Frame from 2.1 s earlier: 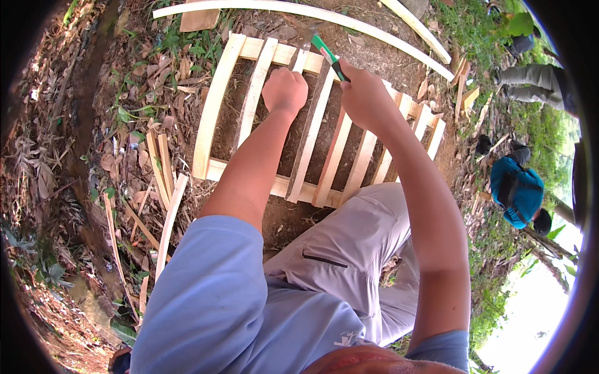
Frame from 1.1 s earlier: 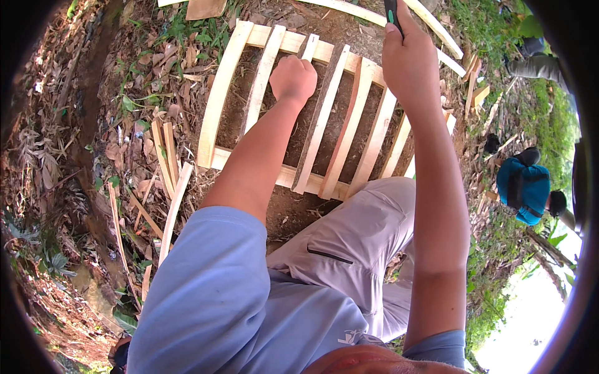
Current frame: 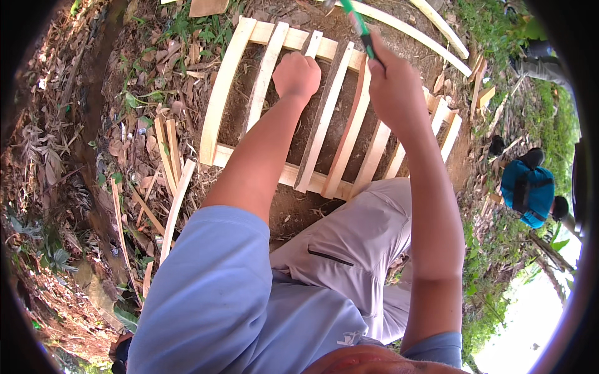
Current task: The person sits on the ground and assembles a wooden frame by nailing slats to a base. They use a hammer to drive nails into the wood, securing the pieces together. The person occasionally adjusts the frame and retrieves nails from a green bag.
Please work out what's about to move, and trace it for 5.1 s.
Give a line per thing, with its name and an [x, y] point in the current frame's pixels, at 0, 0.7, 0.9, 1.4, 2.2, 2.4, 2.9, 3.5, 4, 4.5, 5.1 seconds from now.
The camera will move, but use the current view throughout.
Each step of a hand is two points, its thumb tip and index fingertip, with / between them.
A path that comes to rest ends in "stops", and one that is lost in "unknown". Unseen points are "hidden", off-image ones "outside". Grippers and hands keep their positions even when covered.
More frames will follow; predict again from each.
green-handled hammer: [358, 22] [340, 52] [379, 15] [378, 18] [373, 16] [338, 56] [339, 52] [453, 258] [443, 287] stops
short wooden slat: [263, 79] [263, 79] [263, 79] [263, 79] [263, 79] [263, 79] [263, 79] [263, 79] [263, 79] [259, 100] [255, 87]
left hand: [305, 58]/[301, 67] [308, 58]/[304, 67] [305, 58]/[302, 67] [306, 58]/[302, 66] [305, 58]/[301, 67] [309, 58]/[305, 66] [306, 57]/[302, 65] [293, 51]/[289, 59] [292, 53]/[282, 51] [260, 105]/[246, 98] [253, 85]/[249, 90]
right hand: [375, 66]/[374, 41] [356, 92]/[358, 64] [371, 57]/[384, 27] [365, 69]/[375, 37] [365, 70]/[374, 35] [356, 104]/[355, 70] [352, 104]/[355, 67] [435, 276]/[447, 265] [434, 299]/[438, 289] [435, 295]/[439, 285] [432, 293]/[437, 284]

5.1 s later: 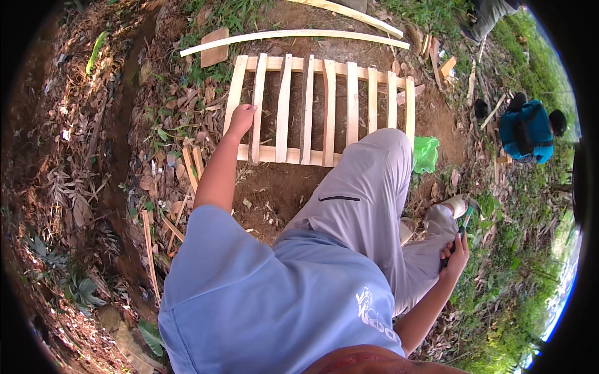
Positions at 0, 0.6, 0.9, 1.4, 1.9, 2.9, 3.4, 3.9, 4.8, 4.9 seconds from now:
left hand: [255, 105]/[254, 111] [266, 117]/[257, 117] [266, 117]/[258, 117] [267, 118]/[259, 117] [267, 118]/[258, 116] [253, 164]/[259, 132] [252, 162]/[260, 129] [216, 109]/[217, 104] [245, 115]/[238, 114] [248, 121]/[241, 119]

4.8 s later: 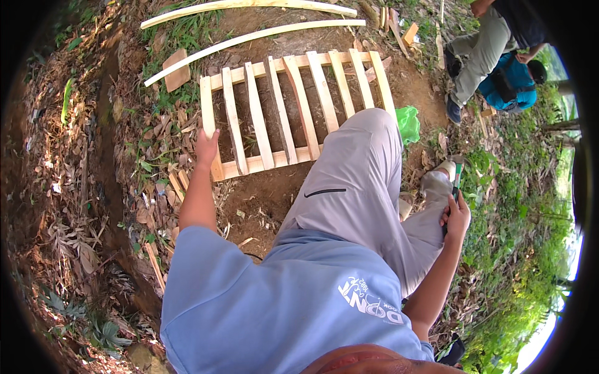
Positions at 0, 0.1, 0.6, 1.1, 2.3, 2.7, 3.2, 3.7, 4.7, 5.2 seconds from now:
green-handled hammer: [457, 180] [457, 181] [455, 181] [453, 173] [456, 183] [455, 184] [453, 182] [450, 180] [354, 50] [231, 67]
short wooden slat: [233, 122] [236, 124] [250, 132] stops
left hand: [219, 129]/[212, 129] [223, 134]/[215, 133] [240, 145]/[232, 147] [238, 144]/[225, 147] [210, 89]/[215, 84] [223, 85]/[222, 80] [221, 80]/[221, 80] [227, 82]/[225, 83] [231, 83]/[228, 84] [232, 84]/[230, 85]
right hand: [451, 196]/[454, 189] [451, 197]/[454, 190] [450, 195]/[454, 188] [450, 189]/[451, 183] [451, 198]/[450, 193] [449, 200]/[453, 192] [449, 197]/[450, 190] [447, 195]/[447, 191] [366, 80]/[371, 66] [249, 75]/[245, 73]

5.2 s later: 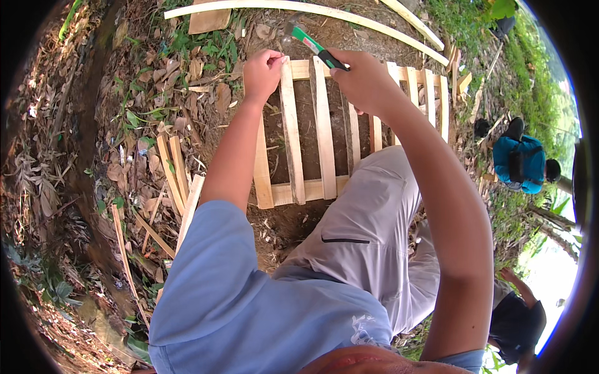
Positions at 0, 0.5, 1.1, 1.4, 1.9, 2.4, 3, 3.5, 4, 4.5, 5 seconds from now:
green-handled hammer: [314, 47] [302, 49] [301, 50] [302, 41] [299, 34] [407, 92] [471, 250] [480, 211] [344, 77] [296, 31] [297, 23]
left hand: [284, 58]/[279, 57] [286, 58]/[281, 56] [286, 58]/[281, 58] [285, 59]/[282, 58] [285, 59]/[280, 56] [284, 59]/[278, 58] [309, 105]/[302, 81] [306, 159]/[301, 144] [304, 155]/[299, 148] stops
right hand: [337, 73]/[326, 64] [326, 71]/[324, 66] [321, 75]/[320, 63] [322, 77]/[322, 61] [319, 72]/[321, 59] [413, 145]/[416, 118] [454, 272]/[465, 260] [466, 242]/[477, 224] [365, 109]/[356, 95] [320, 50]/[326, 57] [311, 53]/[324, 61]

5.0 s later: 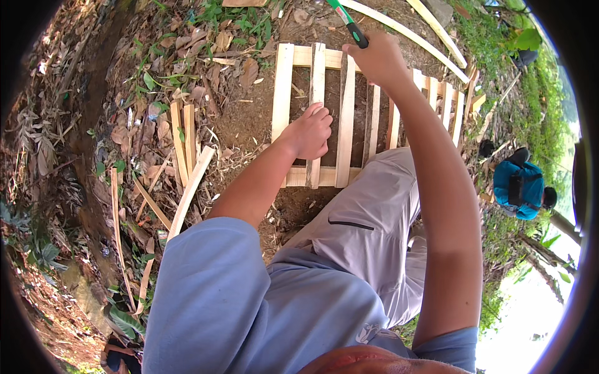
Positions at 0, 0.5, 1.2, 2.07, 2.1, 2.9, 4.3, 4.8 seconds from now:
green-handled hammer: [344, 16] [348, 21] [361, 21] [358, 24] [363, 23] [367, 28] [342, 56] [353, 38]
right hand: [352, 47]/[362, 56] [361, 50]/[360, 43] [368, 45]/[366, 29] [366, 44]/[364, 43] [366, 46]/[364, 44] [373, 49]/[378, 25] [357, 83]/[356, 58] [362, 76]/[366, 52]

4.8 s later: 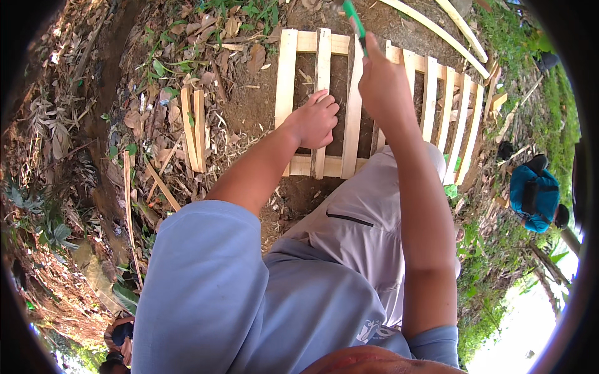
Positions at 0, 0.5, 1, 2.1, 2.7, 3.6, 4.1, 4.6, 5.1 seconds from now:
green-handled hammer: [356, 21] [378, 18] hidden [390, 7] [348, 38] [375, 7] [368, 14] [366, 10] [341, 28]
right hand: [367, 62]/[371, 36] [379, 41]/[380, 13] [386, 23]/outside [389, 26]/outside [365, 74]/[371, 43] [367, 64]/[377, 29] [361, 67]/[370, 35] [363, 66]/[370, 33] [348, 86]/[355, 48]

